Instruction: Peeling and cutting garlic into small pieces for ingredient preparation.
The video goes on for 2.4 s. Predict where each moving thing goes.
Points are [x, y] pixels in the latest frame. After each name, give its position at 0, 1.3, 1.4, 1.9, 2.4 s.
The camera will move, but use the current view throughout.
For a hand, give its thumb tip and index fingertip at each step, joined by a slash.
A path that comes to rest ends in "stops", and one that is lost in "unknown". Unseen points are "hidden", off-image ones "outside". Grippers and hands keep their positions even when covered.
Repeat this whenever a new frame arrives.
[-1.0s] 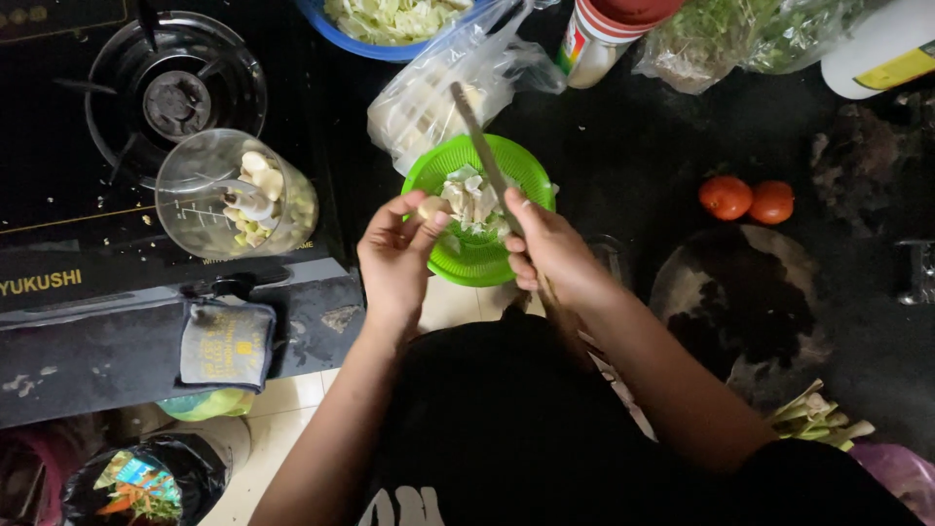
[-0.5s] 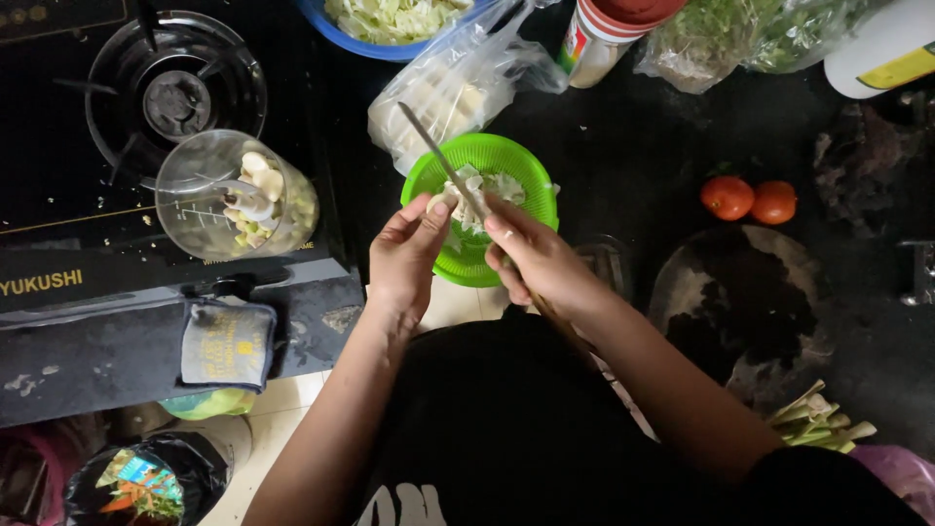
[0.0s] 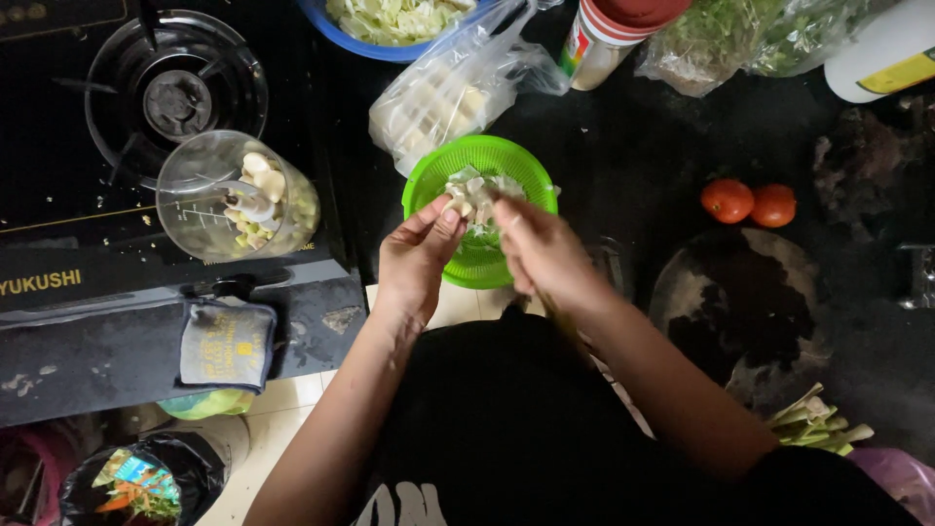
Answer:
long kitchen knife: [520, 251] [540, 223] [545, 224] [561, 229] [530, 224]
left hand: [448, 216]/[453, 200] [282, 192]/[267, 172] [368, 212]/[367, 198] [448, 226]/[449, 228] [452, 210]/[466, 200]
right hand: [497, 214]/[478, 205] [544, 194]/[511, 206] [548, 191]/[535, 215] [564, 196]/[532, 210] [533, 212]/[518, 223]

